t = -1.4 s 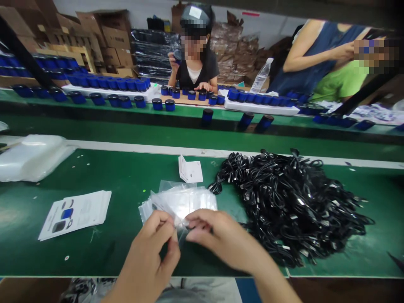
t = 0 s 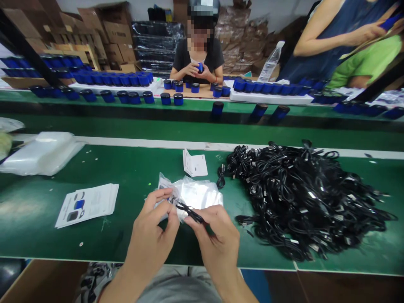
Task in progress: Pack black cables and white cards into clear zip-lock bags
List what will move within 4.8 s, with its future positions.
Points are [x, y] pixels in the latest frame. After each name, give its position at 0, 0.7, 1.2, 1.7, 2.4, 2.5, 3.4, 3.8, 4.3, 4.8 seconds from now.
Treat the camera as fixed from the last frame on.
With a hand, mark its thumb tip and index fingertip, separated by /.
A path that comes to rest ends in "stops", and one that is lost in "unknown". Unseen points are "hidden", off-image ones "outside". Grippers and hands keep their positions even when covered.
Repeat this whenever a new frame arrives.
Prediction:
clear zip-lock bag: [169, 194] [172, 224] [176, 233] [176, 237] [177, 234] [176, 232] hidden hidden hidden hidden
folded white instruction card: [170, 200] [172, 226] [177, 236] [176, 240] [179, 237] [178, 234] hidden hidden hidden hidden
coiled black cable: [191, 214] [175, 225] [174, 237] [174, 238] [174, 236] [173, 234] hidden hidden hidden hidden
clear zip-lock bag: hidden hidden hidden hidden hidden hidden [169, 200] [170, 241] [180, 231] [176, 234]
left hand: [173, 207]/[175, 222] [187, 235]/[183, 207] [179, 212]/[177, 216] [171, 211]/[171, 219] [176, 207]/[175, 213] [173, 203]/[173, 210] unknown
right hand: [194, 216]/[188, 212] [185, 219]/[186, 223] [191, 213]/[188, 220] [192, 215]/[190, 225] [192, 217]/[187, 210] [194, 217]/[188, 210] [178, 195]/[175, 200] [189, 235]/[186, 247] [173, 247]/[178, 256] [177, 249]/[178, 265]

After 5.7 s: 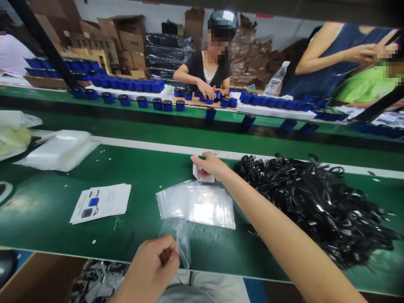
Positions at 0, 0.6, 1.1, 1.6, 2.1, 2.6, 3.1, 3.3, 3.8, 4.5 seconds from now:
clear zip-lock bag: [177, 240] [173, 225] [175, 206] [163, 206] [160, 205] [162, 207] [157, 205] [153, 203] [168, 210] [163, 206]
folded white instruction card: hidden [197, 256] [179, 275] [165, 262] [157, 278] [150, 288] [158, 274] [156, 273] [174, 279] [193, 263]
folded white instruction card: hidden hidden hidden hidden hidden [166, 297] [212, 168] [213, 168] [217, 164] [217, 164]
left hand: [178, 251]/[170, 266] [177, 233]/[172, 252] [170, 228]/[171, 244] [155, 221]/[157, 238] [157, 219]/[154, 239] [162, 219]/[153, 242] [160, 218]/[155, 234] [157, 214]/[154, 228] [164, 223]/[165, 243] [162, 227]/[163, 243]
right hand: [195, 156]/[197, 156] [206, 249]/[219, 267] [175, 266]/[195, 281] [164, 284]/outside [156, 279]/[169, 285] [150, 291]/[150, 297] [212, 191]/[205, 195] [215, 175]/[214, 175] [173, 259]/[176, 273] [191, 262]/[186, 264]

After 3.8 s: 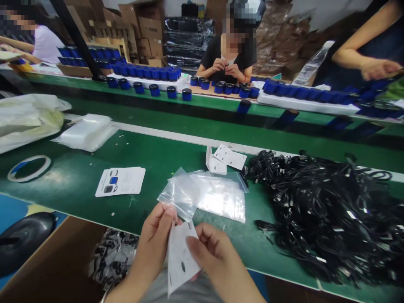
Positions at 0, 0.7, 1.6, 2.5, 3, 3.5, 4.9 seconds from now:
clear zip-lock bag: [179, 194] [174, 190] [198, 218] [187, 212] [189, 218] [197, 223] [208, 250]
folded white instruction card: [182, 257] [201, 246] [199, 220] [184, 209] [188, 215] [195, 224] [209, 254]
coiled black cable: hidden hidden hidden [266, 180] [212, 241] [211, 237] [205, 250]
left hand: [175, 206]/[174, 224] [172, 209]/[173, 224] [200, 246]/[202, 259] [197, 227]/[197, 241] [195, 234]/[198, 246] [197, 243]/[200, 256] [198, 221]/[200, 231]
right hand: [182, 239]/[184, 252] [199, 245]/[194, 245] [211, 235]/[203, 235] [260, 178]/[257, 181] [208, 238]/[198, 237] [216, 250]/[203, 234] [220, 231]/[221, 247]

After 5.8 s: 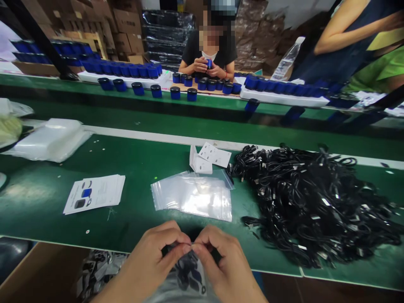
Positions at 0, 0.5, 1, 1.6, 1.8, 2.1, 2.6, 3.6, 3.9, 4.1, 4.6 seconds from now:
folded white instruction card: [215, 155] [215, 155] [215, 155] [215, 155] [215, 155] [215, 155] [215, 155] [215, 155] [212, 154] [208, 149] [192, 239]
clear zip-lock bag: hidden hidden [206, 201] [173, 244] [179, 240] [190, 238] [200, 228] [190, 231] [188, 231] [191, 239] [171, 205]
right hand: [197, 243]/[195, 256] [225, 185]/[233, 180] [225, 199]/[221, 202] [186, 247]/[189, 262] [183, 252]/[194, 266] [182, 251]/[195, 265] [191, 249]/[201, 259] [202, 236]/[200, 250] [207, 171]/[212, 165] [198, 154]/[203, 148] [206, 242]/[202, 248]

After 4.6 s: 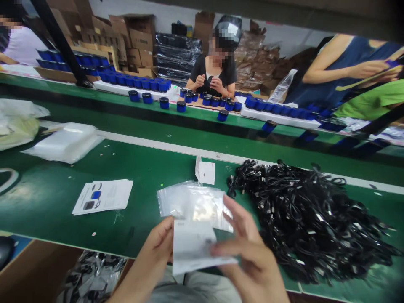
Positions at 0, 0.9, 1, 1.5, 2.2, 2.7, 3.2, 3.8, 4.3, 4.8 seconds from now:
folded white instruction card: [196, 247] [208, 258] [206, 253] [191, 239] [187, 225] [184, 221] [193, 225] [190, 226] [191, 231] [194, 248]
clear zip-lock bag: [180, 210] [192, 216] [191, 220] [193, 240] [191, 228] [188, 223] [197, 231] [194, 231] [195, 236] [202, 254]
coiled black cable: hidden hidden hidden hidden [218, 248] [196, 242] [204, 249] [197, 238] [197, 242] [193, 253]
left hand: [187, 224]/[185, 235] [195, 242]/[192, 262] [200, 256]/[200, 276] [195, 276]/[201, 292] [193, 241]/[196, 256] [187, 242]/[188, 257] [193, 258]/[196, 270] [194, 264]/[201, 280] [199, 269]/[208, 287] [195, 251]/[195, 242]
right hand: [214, 246]/[211, 252] [221, 275]/[210, 271] [220, 267]/[211, 269] [208, 250]/[207, 250] [227, 245]/[223, 263] [208, 257]/[193, 230] [209, 262]/[199, 262] [206, 247]/[201, 237] [211, 248]/[206, 249] [212, 247]/[219, 254]

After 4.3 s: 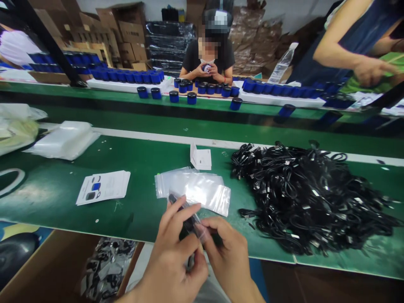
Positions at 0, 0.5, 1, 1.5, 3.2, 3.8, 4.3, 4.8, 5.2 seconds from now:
folded white instruction card: [186, 214] [188, 228] [185, 246] [192, 234] hidden hidden hidden hidden hidden
clear zip-lock bag: [187, 216] [193, 231] [186, 241] [192, 232] hidden hidden hidden hidden hidden
coiled black cable: [189, 221] [185, 231] [186, 242] [192, 236] hidden hidden hidden hidden hidden
bunch of folded white cards: [200, 157] [200, 157] [200, 157] [200, 157] [200, 157] [200, 157] [200, 157] [199, 147] [187, 156]
left hand: [191, 245]/[199, 259] [185, 229]/[188, 222] [191, 218]/[194, 221] [187, 211]/[189, 222] unknown
right hand: [203, 226]/[197, 227] [202, 225]/[211, 231] [202, 231]/[202, 232] [213, 216]/[211, 229] [204, 208]/[198, 194] [204, 207]/[200, 189] [191, 174]/[203, 143] [195, 151]/[196, 149] [189, 161]/[187, 163]

